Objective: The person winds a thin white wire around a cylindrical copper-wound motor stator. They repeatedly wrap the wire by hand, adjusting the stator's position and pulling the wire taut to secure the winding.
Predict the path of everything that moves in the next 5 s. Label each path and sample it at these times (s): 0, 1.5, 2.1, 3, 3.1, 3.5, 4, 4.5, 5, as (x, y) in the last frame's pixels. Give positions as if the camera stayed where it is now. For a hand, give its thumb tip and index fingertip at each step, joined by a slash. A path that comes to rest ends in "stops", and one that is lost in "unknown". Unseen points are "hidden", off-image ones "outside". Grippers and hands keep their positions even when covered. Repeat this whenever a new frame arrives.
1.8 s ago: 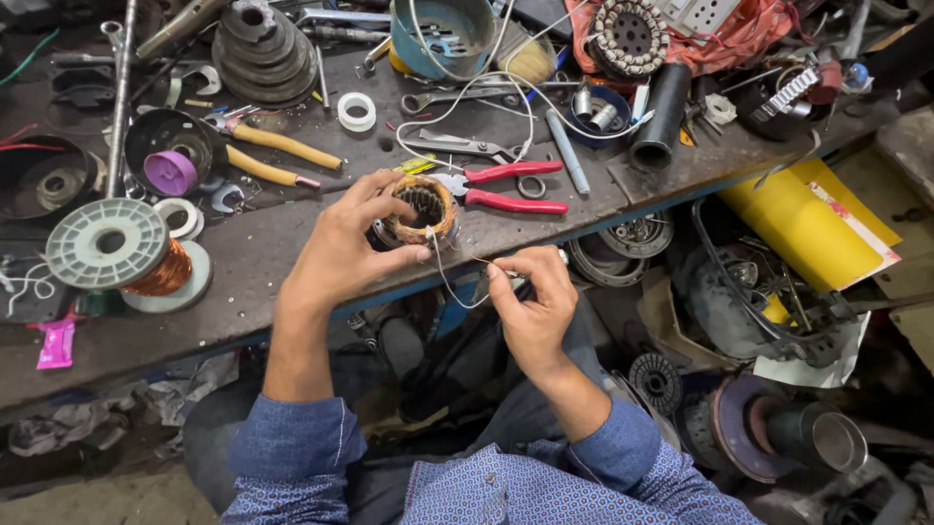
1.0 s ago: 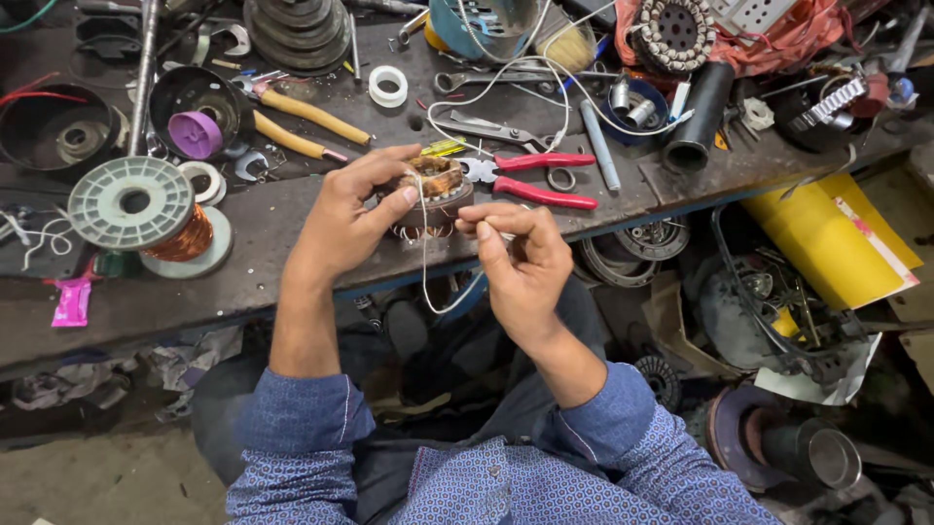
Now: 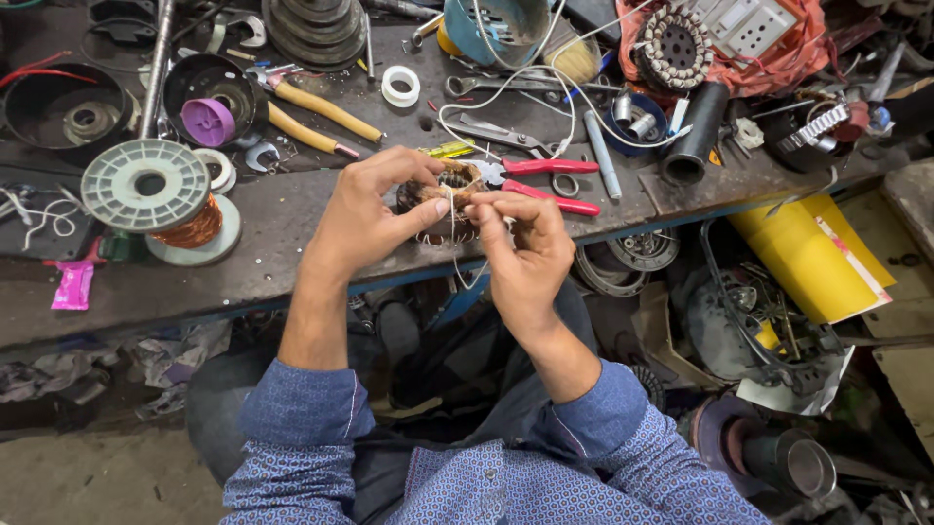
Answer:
copper-wound motor stator: (439, 204) (461, 197) (463, 198) (430, 191) (432, 191) (432, 192) (443, 194) (448, 189) (456, 189)
thin white wire: (458, 276) (460, 299) (473, 295) (424, 277) (431, 282) (422, 291) (423, 296) (456, 265) (489, 256)
left hand: (442, 207)/(431, 186) (476, 228)/(481, 215) (477, 244)/(472, 214) (425, 188)/(423, 165) (428, 190)/(423, 167) (434, 196)/(422, 175) (443, 225)/(426, 211) (459, 214)/(450, 204) (466, 212)/(456, 204)
right hand: (486, 211)/(498, 209) (515, 244)/(529, 248) (509, 264)/(522, 270) (464, 216)/(470, 215) (463, 215)/(469, 214) (469, 217)/(473, 210) (477, 235)/(486, 232) (475, 253)/(485, 251) (539, 181)/(551, 183)

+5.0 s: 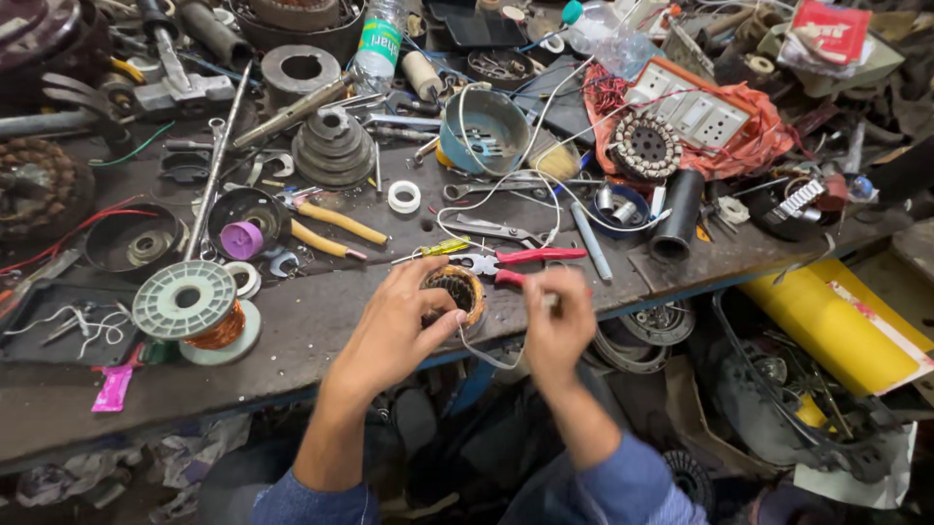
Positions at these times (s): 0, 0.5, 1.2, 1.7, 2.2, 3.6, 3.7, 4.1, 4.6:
thin white wire: (486, 357) (473, 349) (471, 375) (457, 387) (452, 393) (445, 350) (444, 352) (445, 351) (443, 360)
left hand: (460, 319)/(452, 310) (462, 306)/(443, 280) (471, 323)/(470, 304) (463, 330)/(462, 326) (455, 327)/(454, 321) (442, 319)/(435, 299) stops
right hand: (529, 283)/(539, 285) (524, 258)/(533, 259) (503, 318)/(510, 314) (483, 374)/(492, 367) (499, 353)/(505, 354) (471, 336)/(479, 342) (472, 334)/(482, 338) (478, 325)/(485, 333) (473, 322)/(482, 331)

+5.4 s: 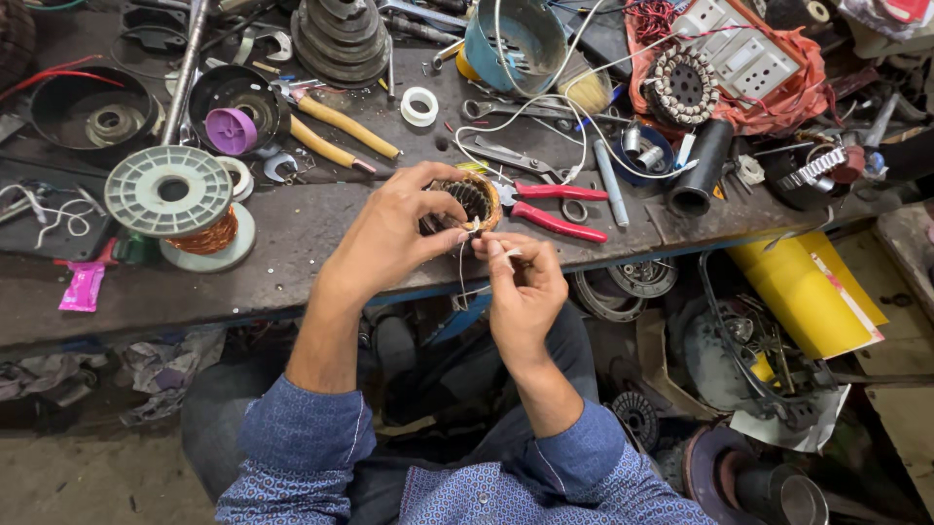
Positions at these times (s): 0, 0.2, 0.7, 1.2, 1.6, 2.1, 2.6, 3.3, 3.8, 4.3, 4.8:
thin white wire: (461, 281) (462, 276) (462, 274) (467, 275) (461, 279) (461, 274) (450, 288) (472, 253) (533, 287) (531, 314) (540, 326)
left hand: (462, 239)/(458, 219) (464, 241)/(458, 220) (464, 238)/(458, 220) (464, 249)/(461, 223) (460, 249)/(455, 221) (477, 221)/(463, 214) (474, 215)/(460, 209) (483, 203)/(480, 194) (617, 401)/(631, 392) (651, 509)/(649, 498) (565, 287)/(572, 273)
right hand: (494, 246)/(501, 255) (484, 258)/(490, 256) (471, 255)/(481, 255) (487, 245)/(496, 245) (475, 261)/(483, 258) (472, 250)/(478, 238) (469, 267)/(473, 241) (486, 257)/(497, 231) (501, 259)/(491, 228) (494, 264)/(501, 232) (522, 264)/(501, 262)

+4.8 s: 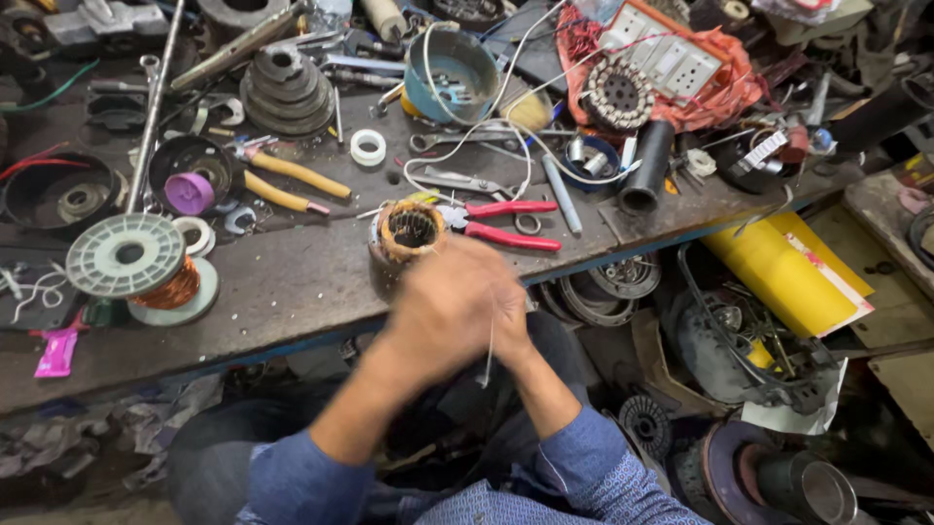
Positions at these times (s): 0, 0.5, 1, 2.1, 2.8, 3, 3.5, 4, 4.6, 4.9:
thin white wire: (490, 343) (495, 294) (473, 303) (432, 337) (417, 331) (416, 331) (415, 337) (426, 328) stops
left hand: (501, 301)/(503, 287) (420, 269)/(409, 209) (421, 267)/(394, 218) (409, 260)/(407, 247) (441, 305)/(433, 294) (441, 301)/(431, 291) (435, 277)/(431, 265) (433, 280)/(427, 268) (421, 263)/(418, 251) (422, 263)/(417, 250)
right hand: (470, 285)/(454, 287) (488, 277)/(460, 295) (473, 267)/(462, 305) (495, 309)/(495, 283) (436, 325)/(436, 344) (443, 310)/(444, 300) (447, 302)/(445, 299) (464, 288)/(464, 286) (460, 291)/(467, 295) (455, 291)/(462, 295)

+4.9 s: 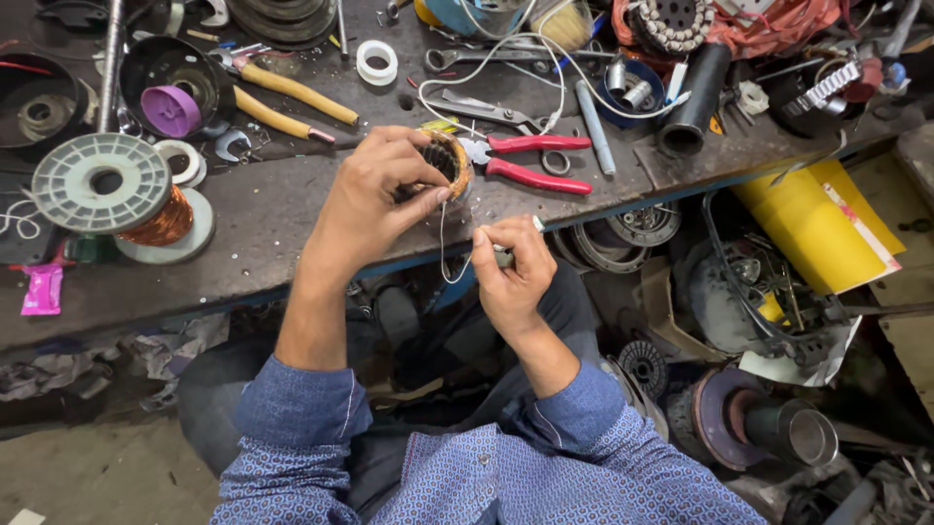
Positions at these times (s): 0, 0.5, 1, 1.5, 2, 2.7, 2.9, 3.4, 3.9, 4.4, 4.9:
copper-wound motor stator: (436, 169) (432, 170) (432, 170) (427, 172) (430, 171) (419, 170) stops
left hand: (442, 195)/(437, 180) (445, 197)/(437, 184) (444, 198)/(436, 183) (442, 199)/(433, 186) (434, 207)/(428, 186) (433, 211)/(429, 187) stops
right hand: (477, 229)/(484, 234) (474, 235)/(481, 240) (473, 237)/(479, 240) (478, 228)/(483, 224) (472, 216)/(475, 205) (460, 211)/(462, 209) (453, 224)/(452, 211) (461, 219)/(456, 203) (454, 219)/(454, 206) (460, 217)/(462, 206) (456, 223)/(449, 209)

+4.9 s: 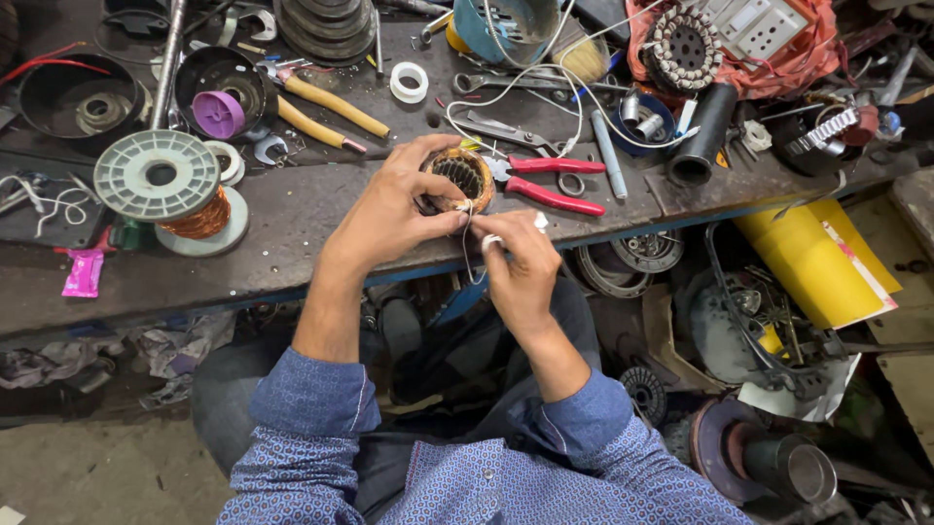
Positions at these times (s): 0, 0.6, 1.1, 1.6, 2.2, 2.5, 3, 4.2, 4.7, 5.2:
thin white wire: (468, 268) (468, 273) (480, 280) (462, 287) (466, 274) (465, 274) (463, 272) (469, 261) stops
left hand: (460, 227)/(460, 205) (462, 228)/(459, 203) (470, 240)/(474, 219) (465, 241)/(461, 231) (472, 211)/(463, 199) (471, 212)/(462, 201) (468, 212)/(457, 202) (464, 224)/(454, 202) stops
right hand: (484, 234)/(480, 220) (488, 223)/(494, 220) (495, 242)/(506, 238) (494, 253)/(496, 246) (496, 235)/(496, 227) (491, 234)/(492, 224) stops

